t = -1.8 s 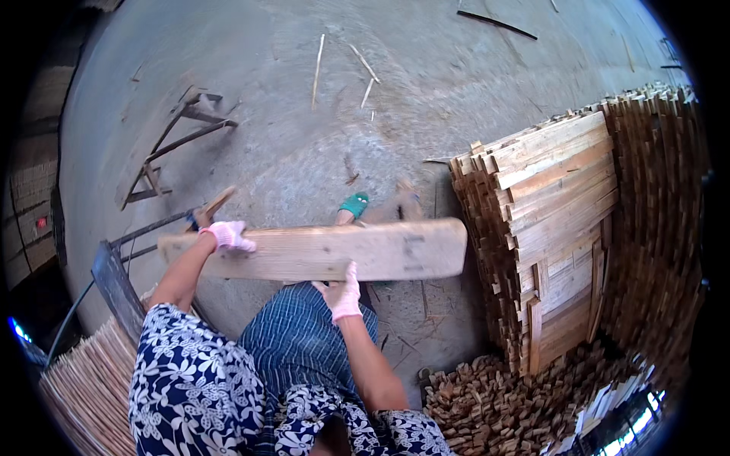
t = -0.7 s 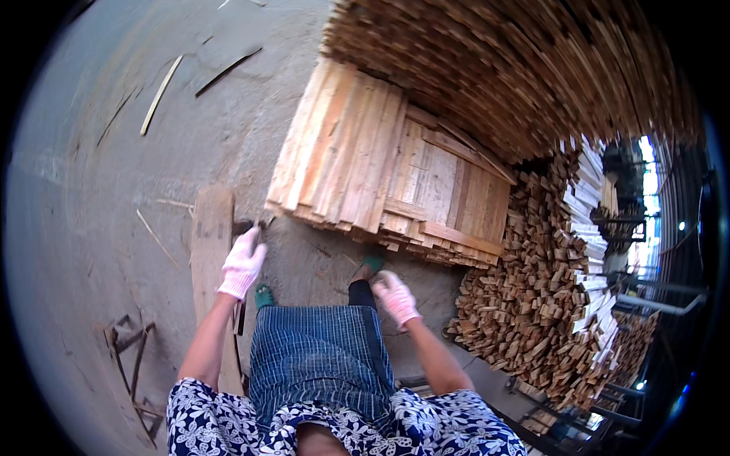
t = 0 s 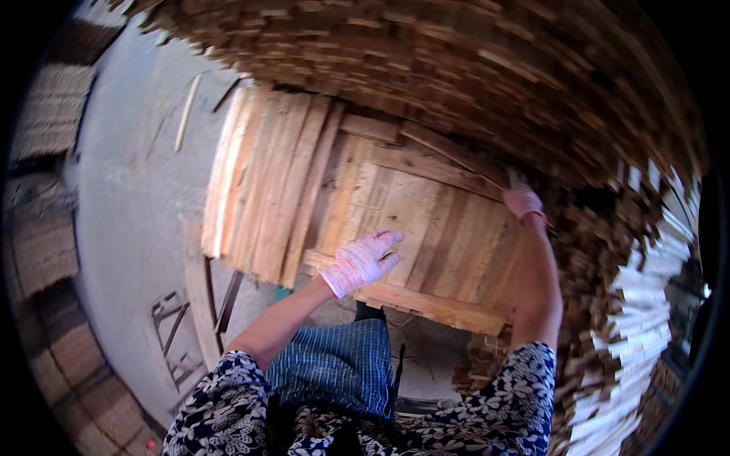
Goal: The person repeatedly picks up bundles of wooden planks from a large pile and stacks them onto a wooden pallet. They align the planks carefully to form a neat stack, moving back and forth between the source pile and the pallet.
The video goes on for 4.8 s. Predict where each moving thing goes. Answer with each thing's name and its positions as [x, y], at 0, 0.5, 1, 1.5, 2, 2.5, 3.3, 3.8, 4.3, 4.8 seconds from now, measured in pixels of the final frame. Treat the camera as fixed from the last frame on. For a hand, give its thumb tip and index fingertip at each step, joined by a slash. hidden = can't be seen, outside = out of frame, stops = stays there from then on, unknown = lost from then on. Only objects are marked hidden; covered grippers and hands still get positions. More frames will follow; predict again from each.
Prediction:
single wooden plank: [456, 154] [437, 181] [322, 177] [306, 195] stops
left hand: [394, 258]/[393, 237] [274, 229]/[266, 211] [281, 229]/[274, 208] [274, 231]/[264, 209] [270, 221]/[254, 205] [359, 260]/[359, 239] outside outside outside outside
right hand: [507, 191]/[511, 172] [467, 240]/[482, 222] [302, 223]/[330, 211] [444, 228]/[464, 207] [485, 203]/[487, 175] [393, 418]/[411, 406] outside outside outside outside

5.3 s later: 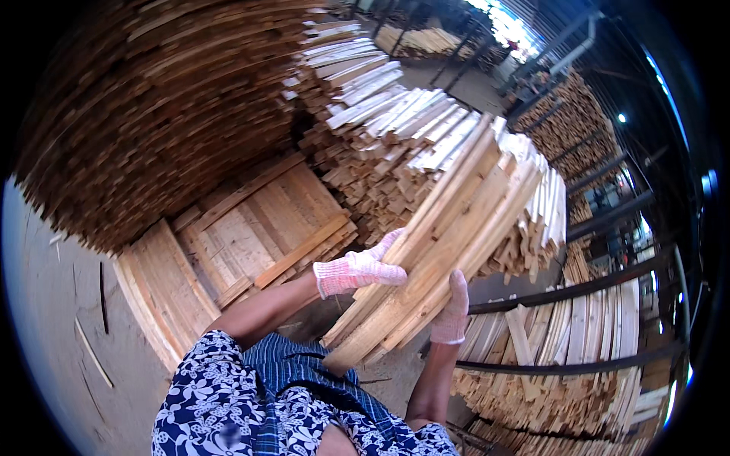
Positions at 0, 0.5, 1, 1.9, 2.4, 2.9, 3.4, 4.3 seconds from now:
bundle of wooden planks: [439, 245] [279, 220] [277, 220] [248, 227] [252, 212] [252, 212] [266, 212] [269, 208]
left hand: [406, 279]/[407, 231] [286, 248]/[268, 241] [294, 257]/[278, 258] [222, 266]/[208, 254] [149, 337]/[147, 346] [172, 294]/[162, 287] [270, 222]/[253, 231] [226, 266]/[210, 254]
right hand: [460, 274]/[446, 259] [289, 215]/[291, 205] [296, 221]/[305, 206] [243, 263]/[244, 237] [217, 285]/[217, 263] [259, 237]/[260, 217] [282, 229]/[284, 213] [287, 239]/[278, 215]

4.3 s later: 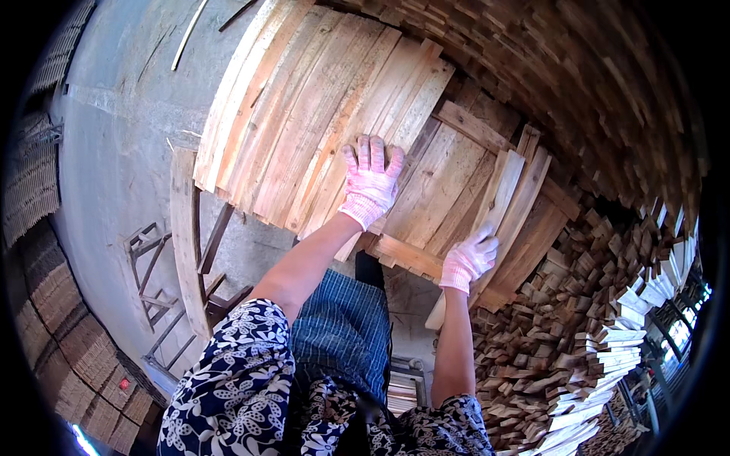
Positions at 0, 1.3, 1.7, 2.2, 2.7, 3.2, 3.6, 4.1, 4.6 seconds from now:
bundle of wooden planks: [502, 217] [497, 216] [500, 212] [470, 206] [443, 200] stops
left hand: [391, 179]/[396, 148] [434, 229]/[442, 197] [483, 215]/[467, 190] [405, 195]/[382, 175] [376, 208]/[356, 163] [407, 257]/[422, 229] [395, 252]/[407, 228] [487, 370]/[504, 346] [513, 436]/[546, 418]
right hand: [465, 243]/[494, 224] [500, 223]/[521, 214] [489, 216]/[510, 205] [444, 186]/[478, 180] [451, 273]/[457, 245] [468, 280]/[469, 262] [465, 275]/[466, 259] [504, 446]/[522, 448] [560, 424]/[557, 440]

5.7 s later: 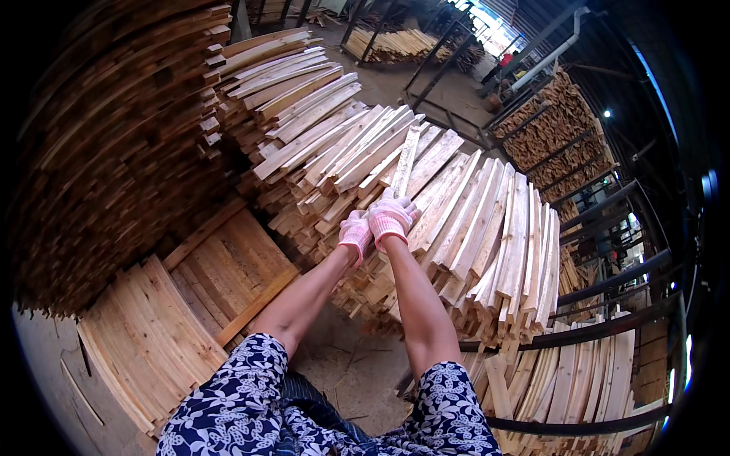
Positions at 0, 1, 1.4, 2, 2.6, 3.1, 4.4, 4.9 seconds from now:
pair of thin wooden slats: [401, 177] [367, 269] [353, 255] [270, 268] [249, 313] [153, 380] [194, 434] [185, 419]
pair of narrow wooden slats: hidden hidden [421, 214] [440, 191] [275, 307] [180, 363] [122, 309] [127, 302]
left hand: [384, 223]/[377, 225] [351, 275]/[344, 268] [340, 302]/[338, 277] [281, 300]/[270, 291] [273, 328]/[268, 319] [181, 359]/[188, 357] [207, 430]/[211, 438] [200, 413]/[203, 420]
right hand: [390, 219]/[404, 210] [331, 309]/[359, 303] [363, 292]/[376, 274] [419, 221]/[427, 211] [261, 360]/[289, 331] [201, 385]/[201, 362] [158, 291]/[142, 285] [167, 286]/[152, 279]

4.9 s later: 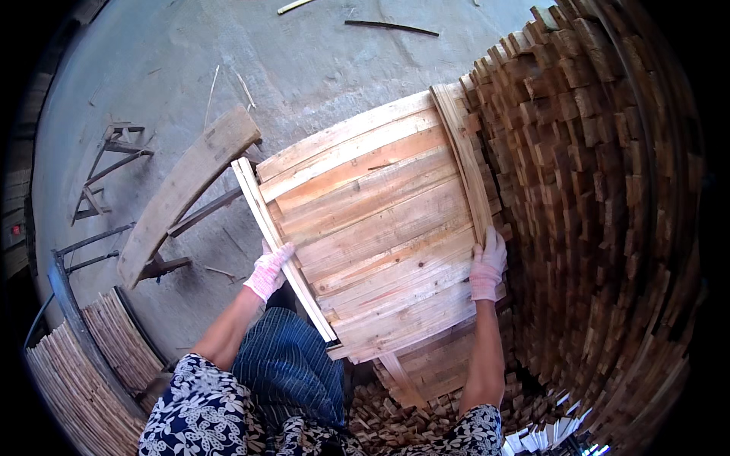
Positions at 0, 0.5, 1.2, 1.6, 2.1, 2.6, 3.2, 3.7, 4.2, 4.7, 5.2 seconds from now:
pair of thin wooden slats: [279, 251] [283, 256] [262, 301] [291, 300] [317, 233] [333, 256] [331, 247] [329, 238] stops
pair of narrow wooden slats: [465, 160] [472, 162] [478, 189] stops
left hand: [289, 248]/[276, 235] [298, 255]/[292, 246] [275, 296]/[267, 284] [308, 298]/[302, 286] [310, 242]/[316, 212] [309, 215]/[338, 208] outside outside outside outside outside
right hand: [475, 246]/[491, 226] [485, 240]/[501, 218] [429, 316]/[450, 328] [386, 337]/[413, 322] [352, 302]/[351, 276] [338, 308]/[351, 286] outside outside outside outside outside

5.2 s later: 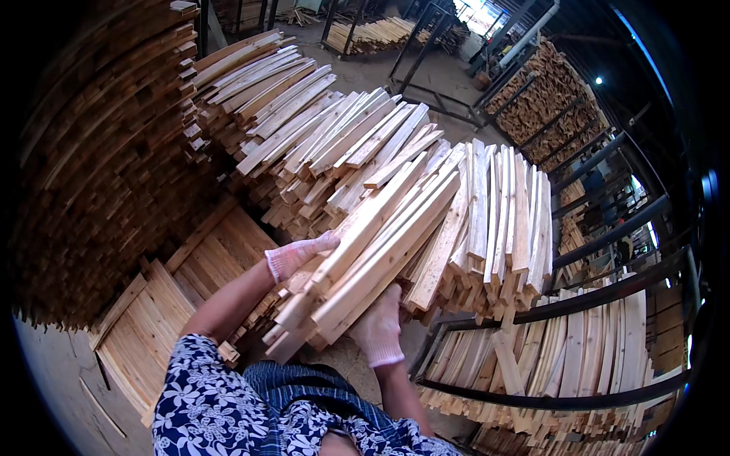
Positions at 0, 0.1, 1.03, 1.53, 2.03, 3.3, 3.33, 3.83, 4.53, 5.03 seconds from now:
thick bundle of wooden planks: [365, 251] [364, 251] [222, 305] [129, 363] [131, 363] [144, 354] [144, 354] [132, 357] stops
left hand: [334, 234]/[351, 251] [342, 240]/[349, 250] [243, 355]/[231, 297] [152, 364]/[144, 353] [143, 362]/[141, 371] [184, 346]/[168, 354] [184, 346]/[169, 354] [206, 320]/[199, 326] [211, 341]/[204, 339] [160, 370]/[139, 371]
right hand: [391, 285]/[364, 271] [390, 281]/[361, 272] [297, 310]/[289, 287] [147, 345]/[153, 324] [157, 364]/[163, 332] [233, 268]/[242, 248] [230, 270]/[240, 251] [194, 288]/[199, 268] [215, 275]/[211, 249] [221, 293]/[216, 270]

